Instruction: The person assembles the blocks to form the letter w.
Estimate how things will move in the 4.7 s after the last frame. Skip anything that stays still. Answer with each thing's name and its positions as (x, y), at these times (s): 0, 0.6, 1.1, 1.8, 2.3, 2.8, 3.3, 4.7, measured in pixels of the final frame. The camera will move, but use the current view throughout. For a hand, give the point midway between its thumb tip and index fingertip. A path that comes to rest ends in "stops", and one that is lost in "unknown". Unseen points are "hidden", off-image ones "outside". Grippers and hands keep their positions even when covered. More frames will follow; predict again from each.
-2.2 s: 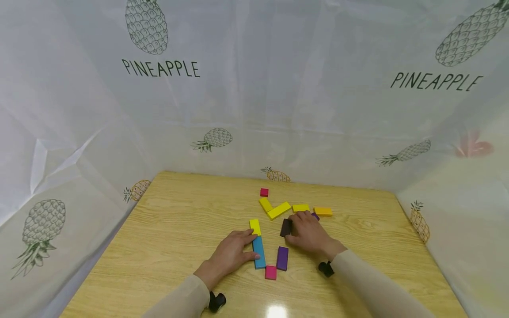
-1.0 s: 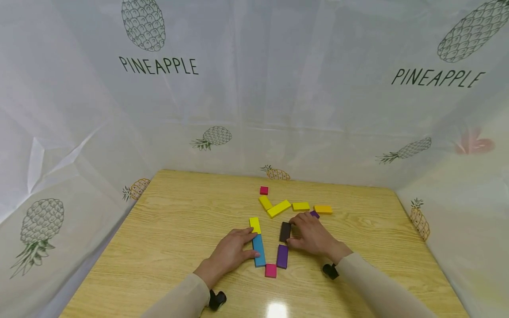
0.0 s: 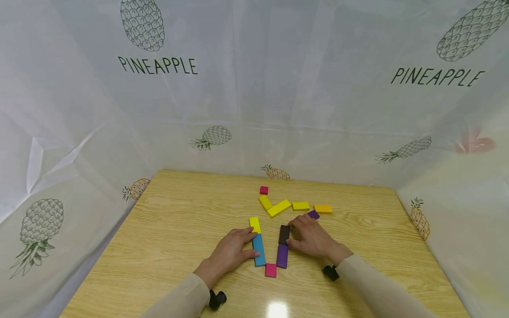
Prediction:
right hand: (290, 237) (290, 238) (290, 239) (296, 233) (314, 224) stops

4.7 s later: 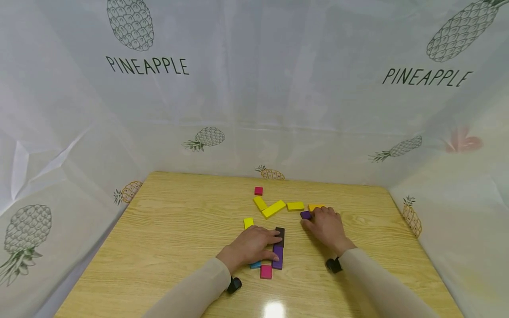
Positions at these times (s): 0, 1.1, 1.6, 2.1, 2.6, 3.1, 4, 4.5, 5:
small purple square block: (305, 215) (289, 225) stops
right hand: (311, 222) (294, 228) (293, 229) (294, 226) (300, 212) (301, 208) (303, 211) (299, 209) (303, 212)

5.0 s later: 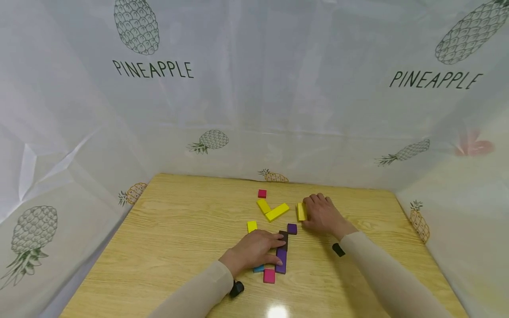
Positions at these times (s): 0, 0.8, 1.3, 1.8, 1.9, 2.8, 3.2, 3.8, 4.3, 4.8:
yellow rectangular block: (301, 212) (307, 240) (304, 243) stops
long yellow block: (277, 211) (277, 211) (277, 211) (277, 211) (277, 211) (277, 211) (277, 211) (271, 213) (276, 209) (285, 205)
right hand: (307, 215) (312, 244) (309, 248) (308, 247) (308, 247) (302, 234) (292, 216) (271, 213) (278, 209) (274, 206)

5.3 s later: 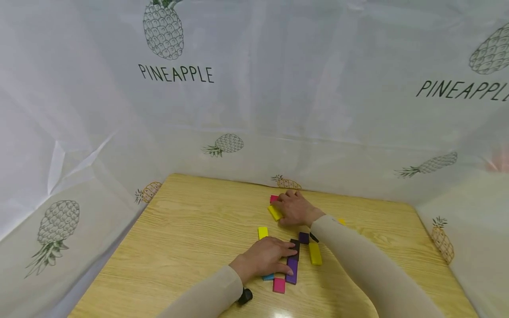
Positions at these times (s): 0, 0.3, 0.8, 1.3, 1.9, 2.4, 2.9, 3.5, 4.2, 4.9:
yellow rectangular block: (275, 213) (276, 213) (280, 209) (293, 208) (309, 211) (319, 224) (327, 242) (326, 271) (322, 278) (322, 275)
right hand: (277, 215) (279, 216) (284, 212) (297, 212) (315, 215) (325, 228) (332, 247) (332, 277) (326, 285) (326, 282)

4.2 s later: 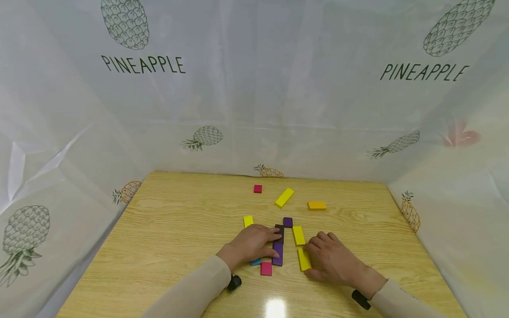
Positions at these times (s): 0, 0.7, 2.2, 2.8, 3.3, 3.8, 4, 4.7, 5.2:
small pink square block: (258, 188) (258, 188) (258, 188) (258, 188) (253, 191) (252, 192) (253, 194) (258, 197) (268, 197)
right hand: (308, 264) (308, 262) (284, 200) (264, 190) (262, 198) (255, 193) (257, 196) (264, 199) (273, 201)

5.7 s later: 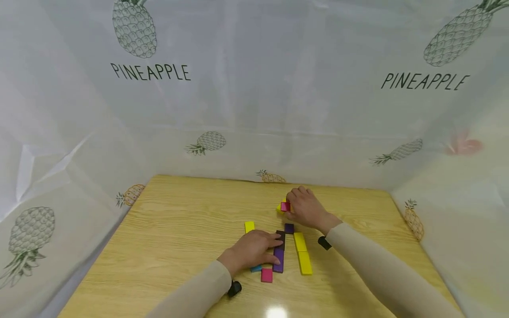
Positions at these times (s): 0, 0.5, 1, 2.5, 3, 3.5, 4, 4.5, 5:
small pink square block: (285, 207) (304, 222) (321, 252) (319, 279) stops
left hand: (284, 256) (284, 255) (284, 255) (285, 254) (285, 255) (286, 255) (303, 264) (308, 267) (308, 267)
right hand: (291, 210) (310, 227) (327, 257) (324, 284) stops

